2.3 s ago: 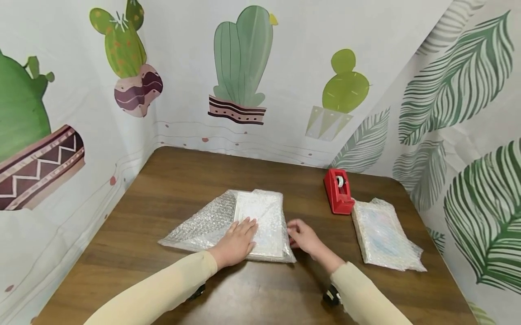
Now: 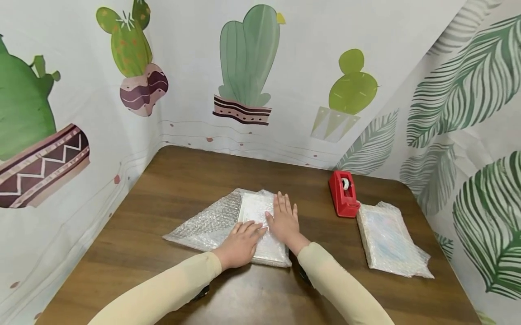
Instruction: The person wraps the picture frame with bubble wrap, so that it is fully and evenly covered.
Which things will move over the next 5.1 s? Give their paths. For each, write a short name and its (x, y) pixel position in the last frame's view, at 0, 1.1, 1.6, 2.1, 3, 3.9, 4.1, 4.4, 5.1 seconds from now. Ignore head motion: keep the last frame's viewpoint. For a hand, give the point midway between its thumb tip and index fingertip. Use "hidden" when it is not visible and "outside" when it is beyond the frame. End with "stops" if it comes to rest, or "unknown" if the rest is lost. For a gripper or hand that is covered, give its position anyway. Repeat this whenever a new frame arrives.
picture frame in clear bubble wrap: (244, 227) (244, 228) (243, 227) (247, 226) (257, 227) stops
left hand: (263, 237) (242, 246) (219, 253) (214, 218) (236, 217) (271, 233) (272, 234) (275, 238) (277, 243)

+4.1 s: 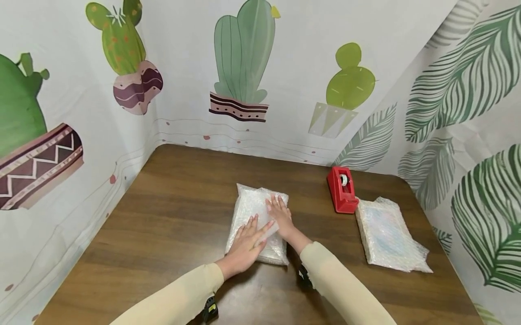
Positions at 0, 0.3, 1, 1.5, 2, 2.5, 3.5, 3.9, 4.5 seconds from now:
left hand: (270, 232) (273, 236) (276, 241) (274, 241) (240, 193) (232, 200) (232, 201) (235, 198) (240, 196)

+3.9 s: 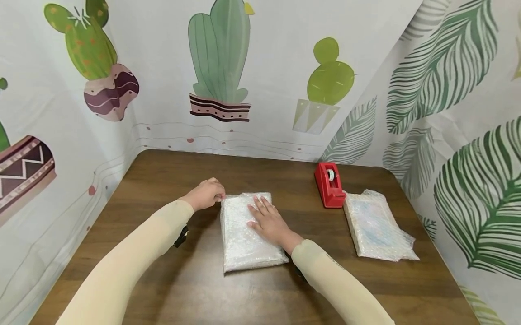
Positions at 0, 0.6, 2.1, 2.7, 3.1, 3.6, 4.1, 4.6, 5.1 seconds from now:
left hand: (222, 200) (227, 198) (249, 235) (252, 238) stops

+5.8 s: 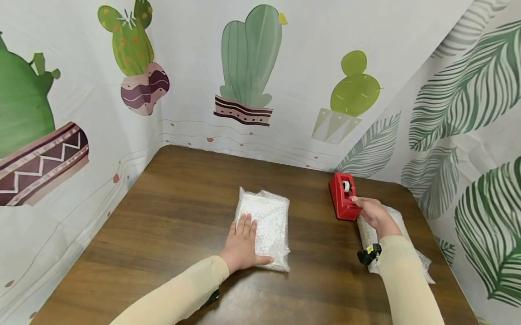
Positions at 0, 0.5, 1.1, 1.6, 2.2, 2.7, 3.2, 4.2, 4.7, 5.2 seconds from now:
strip of clear tape: hidden (352, 187) (364, 180) (370, 203) (357, 229) (350, 228) (349, 233) (349, 219) (358, 218) (356, 224)
right hand: (355, 199) (355, 184) (387, 166) (388, 214) (359, 245) (350, 242) (353, 251) (352, 226) (358, 230) (357, 239)

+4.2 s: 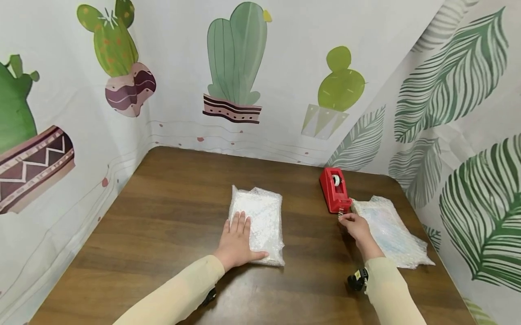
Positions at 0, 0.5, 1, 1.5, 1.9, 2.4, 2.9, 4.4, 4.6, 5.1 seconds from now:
strip of clear tape: (340, 212) (349, 211) (347, 217) (348, 220) (348, 222) (345, 221) (343, 222) stops
right hand: (344, 219) (349, 223) (348, 231) (350, 235) (349, 238) (347, 238) (347, 238) (348, 204) (348, 200) (343, 200)

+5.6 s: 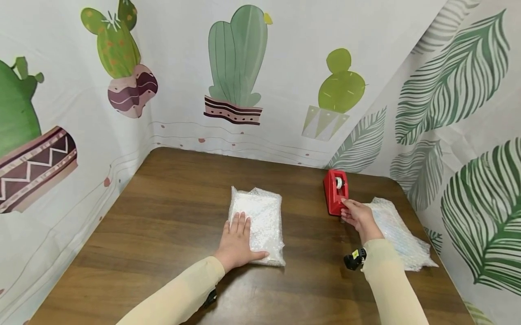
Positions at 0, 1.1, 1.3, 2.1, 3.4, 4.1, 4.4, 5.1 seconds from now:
strip of clear tape: (344, 226) (343, 223) (343, 225) (341, 224) (289, 214) (243, 223) stops
right hand: (344, 201) (346, 210) (343, 211) (342, 212) (288, 209) (243, 222) stops

